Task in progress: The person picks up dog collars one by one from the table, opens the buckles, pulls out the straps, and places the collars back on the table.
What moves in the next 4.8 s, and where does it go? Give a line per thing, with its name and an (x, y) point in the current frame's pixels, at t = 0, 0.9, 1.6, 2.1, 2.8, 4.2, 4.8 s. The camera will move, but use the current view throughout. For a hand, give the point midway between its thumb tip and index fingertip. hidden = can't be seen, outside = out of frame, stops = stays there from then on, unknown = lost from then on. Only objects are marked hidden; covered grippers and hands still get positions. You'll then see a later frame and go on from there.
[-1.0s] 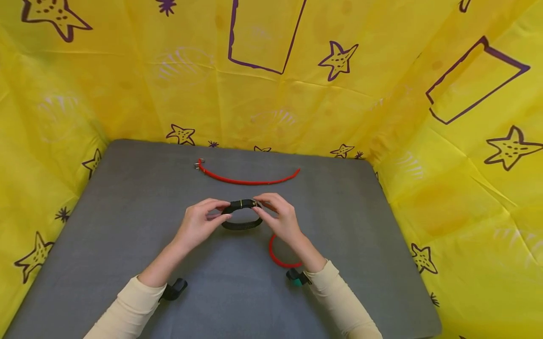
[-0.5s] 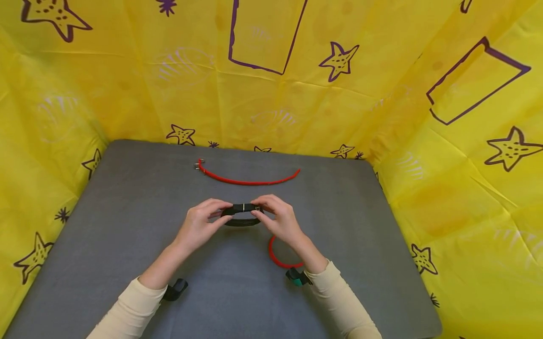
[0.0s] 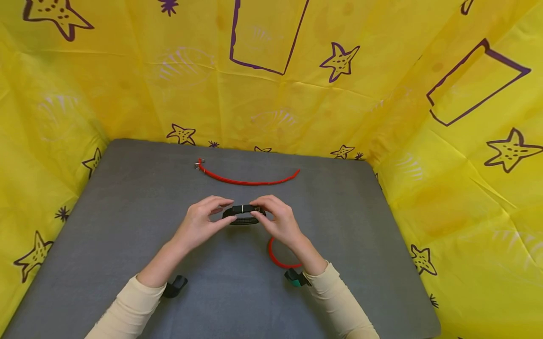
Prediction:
black dog collar: (243, 220) (241, 225) (240, 227) (241, 223) (239, 233) (241, 230) (241, 226)
right hand: (247, 212) (244, 216) (243, 216) (239, 221) (241, 222) (245, 215) (245, 211)

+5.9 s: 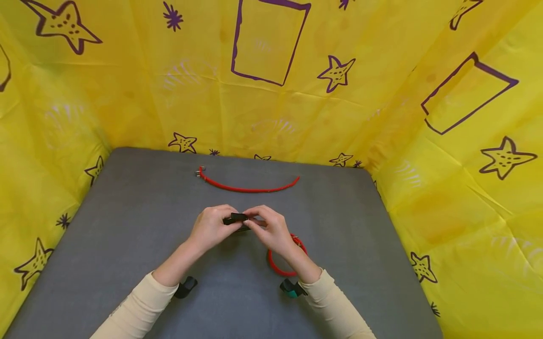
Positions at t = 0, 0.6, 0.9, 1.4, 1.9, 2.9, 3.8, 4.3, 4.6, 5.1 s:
black dog collar: (241, 226) (242, 227) (241, 228) (241, 231) (239, 229) (239, 233) (238, 235) stops
left hand: (238, 223) (238, 224) (237, 225) (237, 223) (237, 218) (235, 216) (230, 214) stops

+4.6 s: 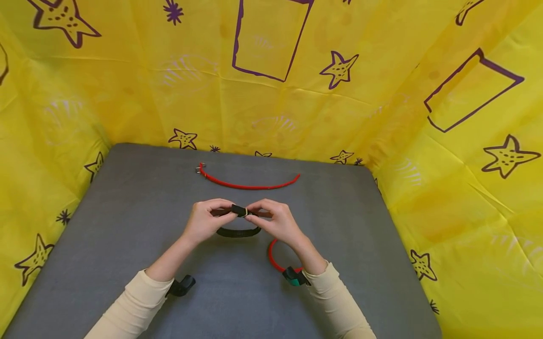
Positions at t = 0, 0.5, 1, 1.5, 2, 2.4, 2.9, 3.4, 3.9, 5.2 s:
black dog collar: (238, 233) (238, 235) (240, 237) (242, 238) (243, 240) (243, 239) (243, 239) (245, 235) (246, 230) (246, 210)
left hand: (232, 213) (229, 211) (229, 210) (233, 217) (232, 215) (228, 212) (219, 205) (206, 198) (196, 197) (189, 200)
right hand: (243, 218) (245, 217) (248, 216) (248, 218) (251, 217) (254, 215) (261, 209) (275, 199) (289, 197) (297, 205)

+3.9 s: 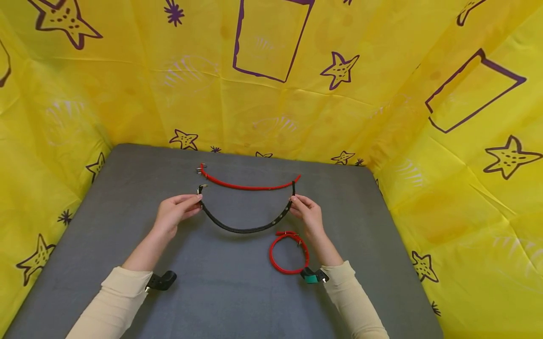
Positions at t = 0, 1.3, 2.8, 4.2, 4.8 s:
black dog collar: (246, 231) (246, 211) stops
left hand: (196, 198) (189, 200) (190, 202) (201, 200) (229, 211)
right hand: (290, 198) (297, 206) (294, 208) (301, 208) (299, 215)

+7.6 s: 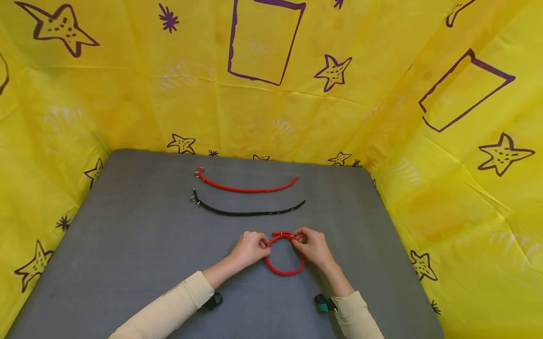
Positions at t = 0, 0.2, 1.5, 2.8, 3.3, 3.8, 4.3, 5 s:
red dog collar: (284, 273) (281, 269) (253, 238) (246, 231) stops
left hand: (264, 249) (261, 244) (233, 214) (233, 210) (232, 214) (235, 217) (239, 217) (239, 215)
right hand: (290, 240) (288, 235) (264, 207) (257, 211) (253, 211) (247, 213) stops

